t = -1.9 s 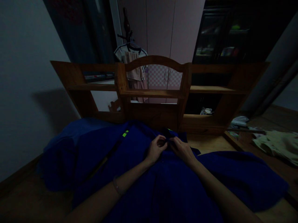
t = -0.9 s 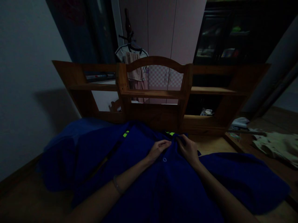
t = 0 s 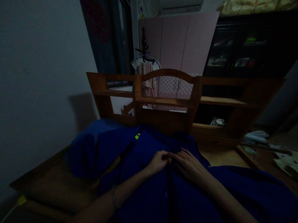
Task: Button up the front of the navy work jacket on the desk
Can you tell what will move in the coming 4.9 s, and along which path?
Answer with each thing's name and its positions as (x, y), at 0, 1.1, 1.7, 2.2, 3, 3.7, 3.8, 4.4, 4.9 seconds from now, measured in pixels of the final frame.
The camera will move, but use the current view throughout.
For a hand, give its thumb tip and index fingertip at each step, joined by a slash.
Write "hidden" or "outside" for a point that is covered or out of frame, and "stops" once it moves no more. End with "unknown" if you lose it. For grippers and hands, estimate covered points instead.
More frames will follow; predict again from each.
left hand: (171, 159)/(172, 158) (171, 161)/(173, 160) (173, 162)/(173, 162) (174, 165)/(173, 164) (174, 165)/(173, 164) (173, 161)/(172, 162) (172, 160)/(172, 162) (173, 162)/(173, 163) (172, 160)/(172, 162)
right hand: (177, 161)/(169, 156) (176, 162)/(176, 162) (178, 162)/(176, 162) (177, 165)/(177, 164) (177, 164)/(178, 163) (175, 164)/(175, 159) (175, 164)/(175, 159) (175, 165)/(175, 163) (175, 163)/(174, 160)

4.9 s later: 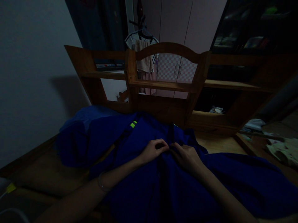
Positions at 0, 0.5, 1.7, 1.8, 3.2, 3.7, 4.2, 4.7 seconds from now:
right hand: (173, 151)/(171, 148) (173, 150)/(172, 145) (173, 149)/(172, 145) (172, 149)/(172, 145) (174, 148)/(173, 148) (174, 149)/(170, 149) (173, 148)/(171, 147) (182, 142)/(178, 139)

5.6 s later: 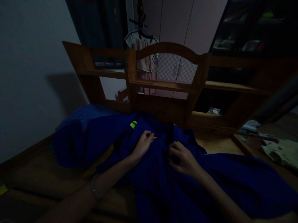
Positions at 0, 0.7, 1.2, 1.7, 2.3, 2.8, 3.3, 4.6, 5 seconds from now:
left hand: (155, 133)/(154, 133) (169, 156)/(168, 156) (168, 153)/(167, 155) (168, 155)/(168, 157) (168, 161)/(169, 158) (169, 165)/(170, 161) (169, 149)/(166, 146) (169, 154)/(168, 151) (168, 153)/(169, 150)
right hand: (172, 159)/(173, 158) (176, 151)/(172, 150) (171, 156)/(171, 150) (172, 158)/(170, 154) (172, 162)/(170, 157) (172, 165)/(170, 159) (172, 152)/(171, 150) stops

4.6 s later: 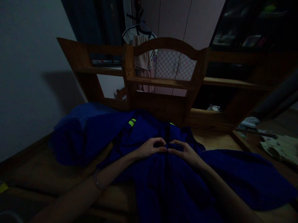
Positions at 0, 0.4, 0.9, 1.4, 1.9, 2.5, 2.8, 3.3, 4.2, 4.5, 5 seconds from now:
left hand: (167, 150)/(167, 148) (166, 149)/(167, 147) (166, 151)/(168, 150) (165, 153)/(166, 152) (165, 154)/(166, 151) (165, 150)/(166, 149) (166, 150)/(167, 149) (166, 149)/(166, 150) (165, 157)/(166, 151) (166, 159)/(166, 154) (166, 163)/(167, 157)
right hand: (169, 149)/(169, 147) (169, 149)/(169, 148) (169, 152)/(168, 151) (168, 154)/(168, 152) (168, 153)/(169, 153) (168, 152)/(168, 148) (169, 152)/(169, 149) (169, 151)/(172, 140) (168, 153)/(169, 148) (168, 157)/(168, 152) (169, 163)/(167, 158)

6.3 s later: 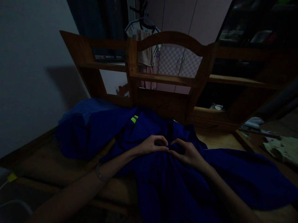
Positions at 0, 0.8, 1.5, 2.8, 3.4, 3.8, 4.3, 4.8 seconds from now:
left hand: (169, 151)/(168, 146) (168, 150)/(173, 143) (167, 146)/(166, 144) (168, 154)/(169, 148) (168, 152)/(169, 148) (168, 154)/(170, 150) (169, 153)/(170, 148) (169, 159)/(171, 151)
right hand: (171, 152)/(171, 146) (179, 145)/(179, 143) (185, 140)/(187, 130) (174, 155)/(173, 152) (173, 152)/(172, 150) (175, 157)/(175, 155) (174, 153)/(173, 150) (174, 158)/(172, 155)

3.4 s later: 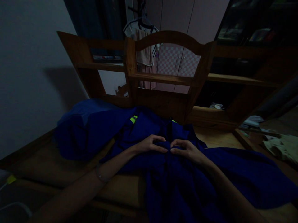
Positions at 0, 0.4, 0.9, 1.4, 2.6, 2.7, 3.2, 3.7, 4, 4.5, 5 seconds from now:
left hand: (167, 152)/(168, 147) (167, 154)/(169, 149) (168, 153)/(169, 148) (168, 158)/(170, 151) (170, 154)/(169, 144) (169, 153)/(170, 144) (169, 148)/(169, 144) (165, 146)/(166, 144) (164, 149)/(162, 144) stops
right hand: (172, 151)/(172, 150) (174, 157)/(174, 155) (173, 153)/(172, 149) (173, 157)/(171, 155) (171, 152)/(171, 149) (171, 152)/(171, 149) (177, 140)/(178, 142) (178, 138)/(184, 143) (177, 138)/(182, 144) (176, 139)/(181, 144) (175, 139)/(180, 145)

